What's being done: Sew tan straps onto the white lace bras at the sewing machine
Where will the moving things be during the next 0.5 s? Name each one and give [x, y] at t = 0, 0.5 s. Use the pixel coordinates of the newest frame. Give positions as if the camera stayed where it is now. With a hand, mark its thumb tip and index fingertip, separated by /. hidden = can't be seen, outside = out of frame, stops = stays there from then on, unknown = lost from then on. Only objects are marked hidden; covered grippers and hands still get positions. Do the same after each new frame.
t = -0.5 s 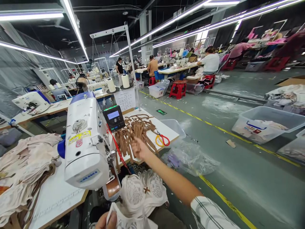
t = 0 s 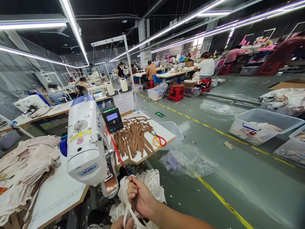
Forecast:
tan strap: [134, 203] [128, 196]
right hand: [130, 174]/[131, 179] [127, 190]/[129, 194]

